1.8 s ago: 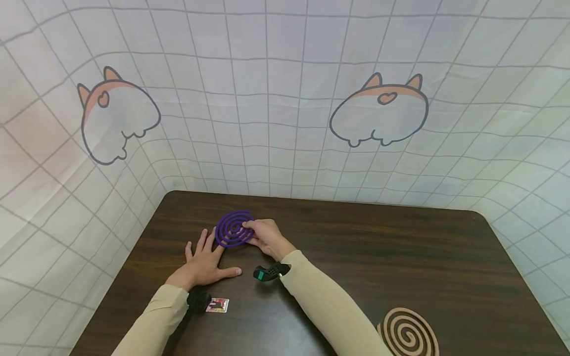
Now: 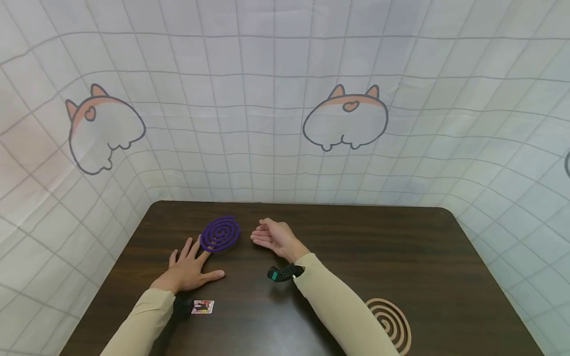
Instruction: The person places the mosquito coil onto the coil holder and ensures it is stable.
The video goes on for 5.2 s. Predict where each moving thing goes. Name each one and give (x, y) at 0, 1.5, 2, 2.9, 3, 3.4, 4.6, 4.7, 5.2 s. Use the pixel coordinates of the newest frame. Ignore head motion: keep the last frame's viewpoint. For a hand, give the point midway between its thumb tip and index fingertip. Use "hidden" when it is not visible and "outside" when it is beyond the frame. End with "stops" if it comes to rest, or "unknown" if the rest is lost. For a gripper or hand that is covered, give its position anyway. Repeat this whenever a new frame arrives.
left hand: (222, 253) (209, 275) (206, 287) (207, 306) (207, 308) (208, 312) (214, 301) stops
right hand: (259, 222) (293, 217) (309, 222) (332, 229) (336, 231) (346, 235) (377, 261) (379, 264) (390, 276)

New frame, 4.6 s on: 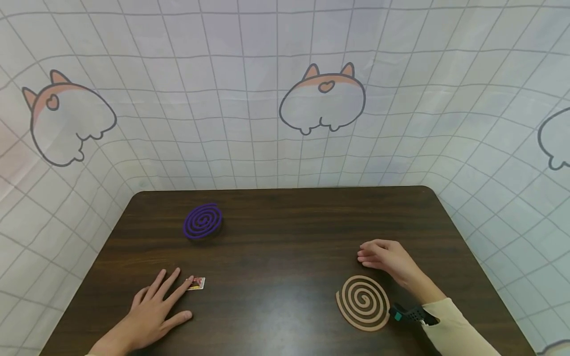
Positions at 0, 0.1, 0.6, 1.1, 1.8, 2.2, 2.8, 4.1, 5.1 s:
right hand: (358, 243) (360, 245) (370, 256) (379, 264) (374, 273) (372, 276) (369, 281) (362, 286) (361, 286)

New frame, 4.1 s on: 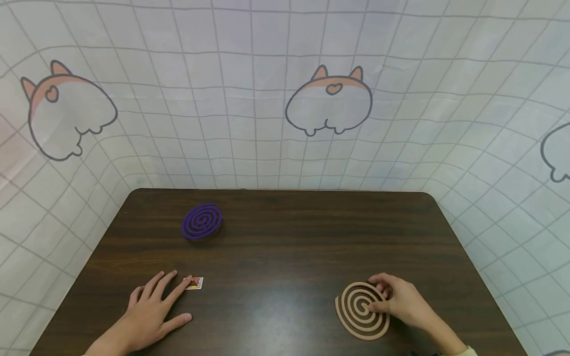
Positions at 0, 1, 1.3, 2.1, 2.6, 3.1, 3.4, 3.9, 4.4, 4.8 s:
tan mosquito coil: (362, 311) (363, 309) (363, 308) (361, 303) (359, 299) (355, 292) (350, 290) (341, 286) (331, 282) (322, 282)
right hand: (363, 291) (362, 291) (363, 290) (360, 286) (358, 285) (353, 281) (349, 279) (341, 274) (332, 270) (322, 268)

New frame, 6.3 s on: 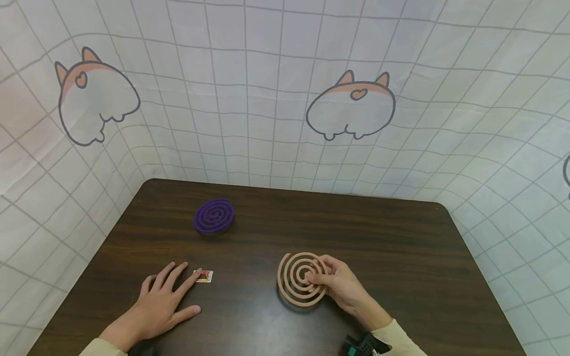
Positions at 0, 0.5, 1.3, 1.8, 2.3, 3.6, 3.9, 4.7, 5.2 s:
tan mosquito coil: (303, 279) (292, 277) (273, 275) (264, 275) (256, 272) (240, 271) (239, 271) (231, 271) (220, 274)
right hand: (306, 267) (296, 265) (279, 263) (270, 262) (263, 261) (248, 260) (246, 260) (240, 261) (230, 263)

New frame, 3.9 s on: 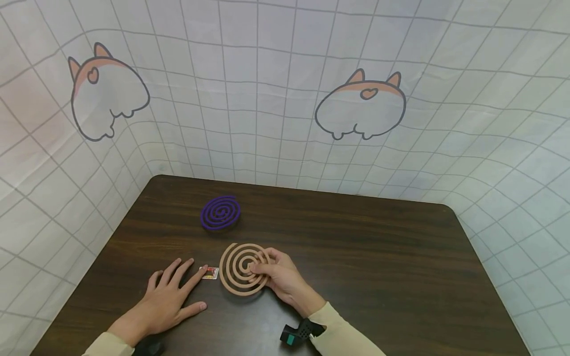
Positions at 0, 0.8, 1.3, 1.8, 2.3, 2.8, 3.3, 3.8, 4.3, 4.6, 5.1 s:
tan mosquito coil: (245, 269) (238, 269) (227, 272) (222, 273) (215, 273) (210, 274) stops
right hand: (253, 258) (246, 259) (236, 260) (231, 261) (225, 262) (220, 264) stops

